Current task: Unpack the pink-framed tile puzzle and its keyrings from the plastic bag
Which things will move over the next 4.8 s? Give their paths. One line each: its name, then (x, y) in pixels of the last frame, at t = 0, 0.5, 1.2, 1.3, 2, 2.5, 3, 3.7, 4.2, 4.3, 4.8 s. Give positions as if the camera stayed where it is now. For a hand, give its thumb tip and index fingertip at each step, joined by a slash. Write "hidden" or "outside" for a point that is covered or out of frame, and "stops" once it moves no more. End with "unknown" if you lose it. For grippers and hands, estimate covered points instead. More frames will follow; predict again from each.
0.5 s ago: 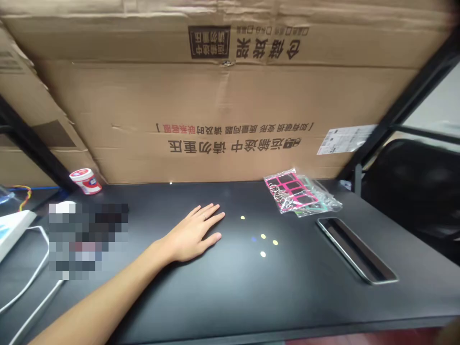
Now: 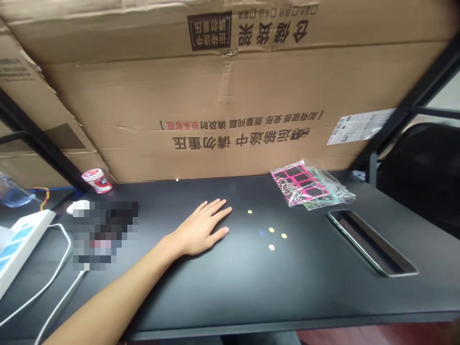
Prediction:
pink-framed tile puzzle: (299, 184) (299, 184) (271, 179) (254, 179) (224, 199) (222, 210) (220, 211) (216, 209) (216, 216) (215, 219) (216, 228)
clear plastic bag: (300, 184) (300, 184) (272, 176) (256, 175) (227, 199) (223, 210) (224, 210) (219, 210) (218, 215) (217, 218) (220, 227)
bunch of metal keyrings: (293, 192) (293, 192) (276, 197) (251, 197) (221, 215) (221, 225) (223, 227) (218, 225) (221, 225) (218, 230) (220, 236)
left hand: (229, 231)/(234, 210) (228, 230)/(233, 209) (225, 220)/(224, 198) (222, 211)/(219, 193) (214, 198)/(209, 198) (214, 197)/(216, 193) (211, 199)/(215, 194) (205, 200)/(205, 188) (209, 216)/(232, 206) (213, 218)/(232, 209) (216, 217)/(219, 210)

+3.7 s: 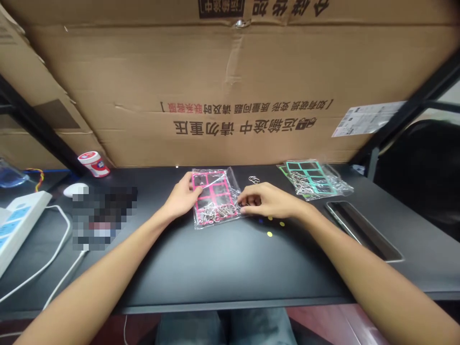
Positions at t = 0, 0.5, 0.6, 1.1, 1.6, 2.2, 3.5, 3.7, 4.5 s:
pink-framed tile puzzle: (214, 196) (215, 203) (213, 205) (214, 215) (212, 213) (212, 212) (215, 211) stops
clear plastic bag: (217, 197) (217, 202) (215, 205) (218, 214) stops
bunch of metal keyrings: (216, 212) (220, 211) (217, 216) (218, 222) (213, 222) (213, 220) stops
left hand: (204, 188)/(204, 175) (208, 203)/(231, 193) (212, 205)/(231, 196) (215, 204)/(218, 197) (214, 198)/(210, 202) (213, 193)/(210, 199) unknown
right hand: (242, 208)/(240, 203) (241, 214)/(240, 214) (238, 218)/(238, 218) (240, 200)/(243, 202) (260, 164)/(264, 168) (264, 165)/(268, 164) (236, 206)/(234, 206) (237, 201)/(233, 201) (240, 196)/(233, 192)

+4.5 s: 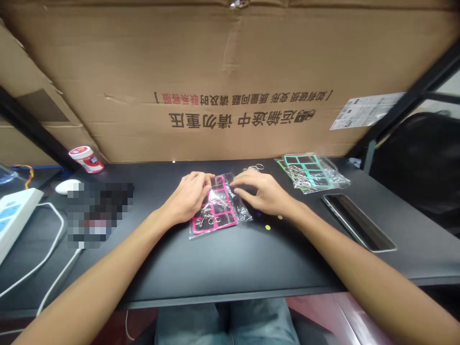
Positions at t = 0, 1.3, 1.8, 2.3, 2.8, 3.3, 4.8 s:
bunch of metal keyrings: (211, 213) (255, 171) stops
right hand: (237, 191)/(231, 187) (238, 193)/(233, 194) (223, 226)/(218, 221) (242, 185)/(242, 188) (238, 192)/(231, 193) (224, 210)/(223, 210) (240, 183)/(239, 186)

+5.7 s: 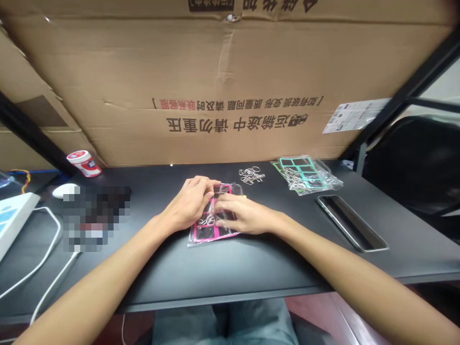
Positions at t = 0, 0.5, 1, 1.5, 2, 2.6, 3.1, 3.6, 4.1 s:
right hand: (218, 225)/(214, 218) (233, 205)/(229, 206) (236, 196)/(231, 197) (226, 207)/(229, 208) (225, 203)/(228, 197) (228, 216)/(227, 211) (235, 192)/(231, 191) (253, 167)/(249, 168) (239, 186)/(236, 185)

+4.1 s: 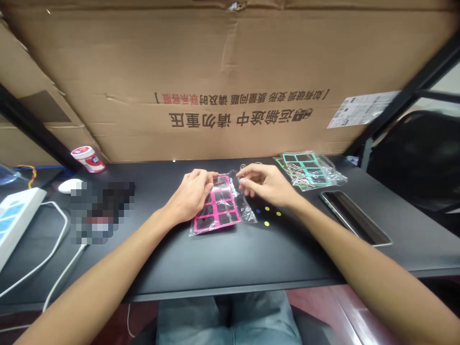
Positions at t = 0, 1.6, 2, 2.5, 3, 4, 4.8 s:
pink-framed tile puzzle: (216, 205) (237, 165) (232, 177) (224, 175) (216, 169) stops
clear plastic bag: (221, 204) (192, 175) (189, 178) (181, 174) (180, 172) (178, 177) (174, 176)
bagged teal-framed tile puzzle with keyrings: (309, 170) (309, 170) (309, 170) (309, 170) (309, 170) hidden (218, 197)
left hand: (211, 184)/(211, 189) (185, 173)/(171, 153) (193, 180)/(189, 174) (194, 181)/(188, 175) (194, 178)/(188, 174) (200, 175)/(197, 164) (209, 177)/(206, 175)
right hand: (241, 182)/(238, 181) (248, 164)/(252, 165) (240, 183)/(247, 182) (229, 201)/(223, 189) (272, 159)/(278, 151) unknown

